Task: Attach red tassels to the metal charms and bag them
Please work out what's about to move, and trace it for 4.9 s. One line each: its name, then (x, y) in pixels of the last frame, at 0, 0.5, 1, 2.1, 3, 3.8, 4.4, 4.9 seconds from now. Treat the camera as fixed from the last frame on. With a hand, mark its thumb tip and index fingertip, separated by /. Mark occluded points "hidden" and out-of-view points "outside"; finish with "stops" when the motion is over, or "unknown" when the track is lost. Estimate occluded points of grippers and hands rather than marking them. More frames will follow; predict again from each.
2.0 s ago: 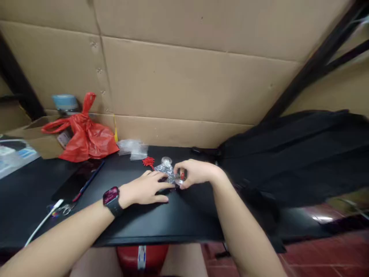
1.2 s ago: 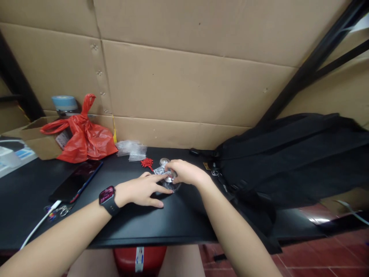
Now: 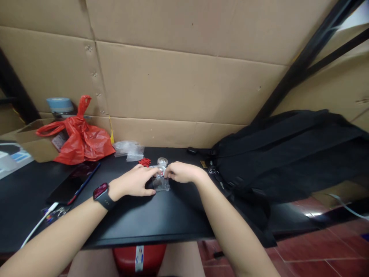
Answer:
small clear plastic bag: (161, 182) (161, 175) (159, 176) (172, 171) (172, 150) stops
round metal charm with red tassel: (162, 174) (162, 174) (161, 174) (174, 170) hidden hidden (175, 150) (175, 150)
round silver metal charm: (163, 162) (163, 162) (163, 162) (163, 162) (163, 162) (160, 159) (150, 157) (154, 161)
left hand: (155, 192)/(161, 177) (153, 175)/(152, 178) (157, 174)/(157, 173) (152, 170)/(154, 171) (147, 165)/(147, 168) (147, 160)/(147, 163) (149, 158)/(150, 160) (144, 156)/(146, 154)
right hand: (171, 176)/(167, 180) (170, 180)/(170, 180) (161, 183)/(162, 175) (178, 173)/(171, 169) (171, 156)/(169, 153) (161, 163)/(159, 156) (150, 166)/(152, 155) (157, 162)/(158, 166)

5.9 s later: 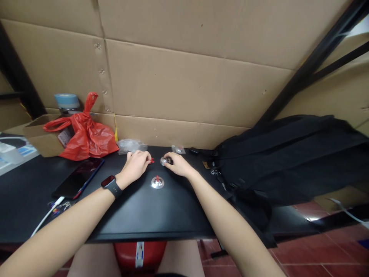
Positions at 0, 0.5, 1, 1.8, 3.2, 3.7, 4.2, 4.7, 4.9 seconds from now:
round silver metal charm: (157, 182) (157, 182) (157, 182) (157, 182) (159, 166) (157, 161) (158, 160) (172, 152) (173, 152)
round silver metal charm: (165, 161) (165, 161) (158, 152) (154, 154) (156, 163) (155, 159) (156, 160) (170, 152) (171, 151)
small red tassel: (157, 178) (157, 178) (157, 178) (157, 178) (162, 163) (160, 157) (160, 160) (173, 154) (174, 153)
small red tassel: hidden (153, 160) (154, 156) (152, 155) (152, 159) (151, 157) (158, 156) (165, 154) (165, 154)
left hand: (149, 160)/(149, 162) (153, 162)/(154, 162) (154, 156)/(154, 160) (153, 155)/(154, 157) (152, 161)/(152, 163) (156, 159)/(155, 160) (156, 158)/(155, 160) (136, 160)/(138, 160) (138, 159)/(138, 157)
right hand: (165, 164)/(164, 160) (164, 163)/(164, 159) (159, 159)/(161, 152) (154, 160)/(158, 153) (161, 166)/(161, 168) (157, 159)/(158, 155) (155, 169)/(154, 155) (168, 159)/(167, 149) (169, 159)/(167, 149)

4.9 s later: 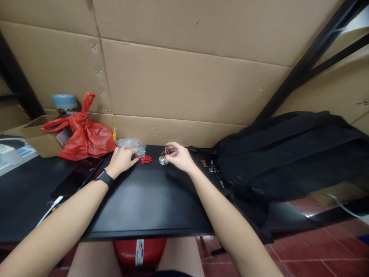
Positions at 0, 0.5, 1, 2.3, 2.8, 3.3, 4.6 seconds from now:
round silver metal charm: (171, 151) (172, 150) (173, 149) (177, 175) (180, 170) (176, 176) (165, 168)
round silver metal charm: (168, 150) (170, 150) (171, 148) (178, 174) (181, 169) (176, 175) (165, 167)
small clear plastic bag: (133, 149) (133, 150) (133, 144) (164, 172) (164, 171) (166, 172) (165, 176)
small red tassel: (172, 152) hidden hidden (177, 172) (178, 167) (177, 175) hidden
left hand: (137, 158)/(136, 156) (138, 159)/(135, 158) (131, 145)/(130, 146) (161, 196)/(170, 185) (166, 194)/(168, 179) (165, 200)/(172, 187) (163, 192)/(169, 187)
right hand: (167, 158)/(165, 148) (168, 158)/(166, 147) (169, 155)/(167, 145) (180, 189)/(179, 179) (180, 178)/(180, 172) (176, 188)/(178, 181) (169, 169)/(166, 168)

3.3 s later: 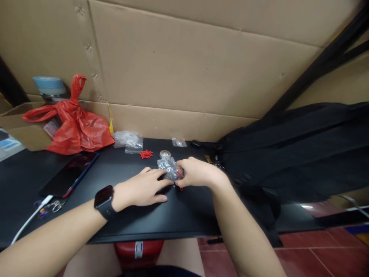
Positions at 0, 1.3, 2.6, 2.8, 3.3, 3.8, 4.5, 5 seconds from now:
round silver metal charm: (179, 174) (167, 164) (166, 163) stops
round silver metal charm: (179, 172) (167, 163) stops
small clear plastic bag: (168, 168) (167, 173) (165, 163) stops
left hand: (167, 200)/(174, 185) (164, 190)/(170, 184) (159, 167)/(156, 169) (158, 164)/(156, 165) (157, 167)/(161, 166) (158, 166)/(159, 166) (157, 163)/(156, 166) (157, 162)/(155, 166)
right hand: (179, 187)/(181, 179) (170, 165)/(167, 163) (173, 165)/(175, 169) (169, 161)/(175, 165) (170, 171)/(166, 163) (170, 172)/(165, 163) (172, 165)/(167, 159) (170, 166)/(166, 158)

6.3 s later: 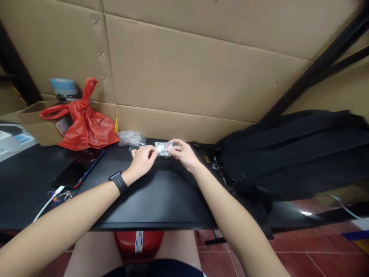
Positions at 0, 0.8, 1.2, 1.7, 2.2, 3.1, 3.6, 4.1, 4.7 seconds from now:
round silver metal charm: (164, 148) (169, 142) stops
round silver metal charm: (164, 148) (170, 142) hidden hidden hidden hidden hidden hidden hidden
small clear plastic bag: (163, 149) (169, 142) stops
round silver metal charm: (166, 153) (166, 153) (165, 153) (164, 156) (167, 175) (170, 179) (168, 176) (169, 176) (166, 157)
small red tassel: hidden hidden hidden hidden (122, 180) hidden hidden (111, 242) hidden
left hand: (157, 151)/(156, 155) (144, 153)/(146, 152) (146, 154)/(148, 153) (146, 154)/(147, 156) (127, 175)/(132, 174) unknown
right hand: (167, 151)/(169, 144) (176, 139)/(180, 136) (163, 156)/(163, 147) (161, 157)/(163, 152) (167, 173)/(167, 166) (168, 173)/(169, 167) (168, 174)/(169, 167) (167, 174)/(169, 168) (164, 158)/(165, 154)

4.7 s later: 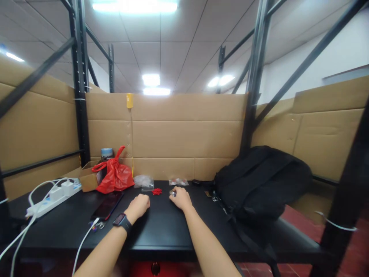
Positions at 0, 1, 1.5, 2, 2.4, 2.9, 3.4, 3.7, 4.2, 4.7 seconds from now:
round silver metal charm: (172, 193) (168, 185) (162, 190) (162, 189) (163, 189) (163, 190) (164, 194) (162, 191) stops
left hand: (146, 207)/(149, 210) (160, 191)/(159, 189) (161, 192)/(162, 194) (160, 190)/(162, 192) (161, 190)/(161, 192) (162, 193)/(162, 194) (164, 196)/(163, 198) (162, 191)/(162, 192) stops
right hand: (172, 196)/(173, 192) (167, 190)/(169, 184) (162, 196)/(164, 188) (161, 194)/(164, 190) (163, 190)/(163, 191) (164, 193)/(163, 195) (164, 194)/(163, 195) (163, 194)/(162, 190) (164, 193)/(163, 190) (165, 190)/(165, 190)

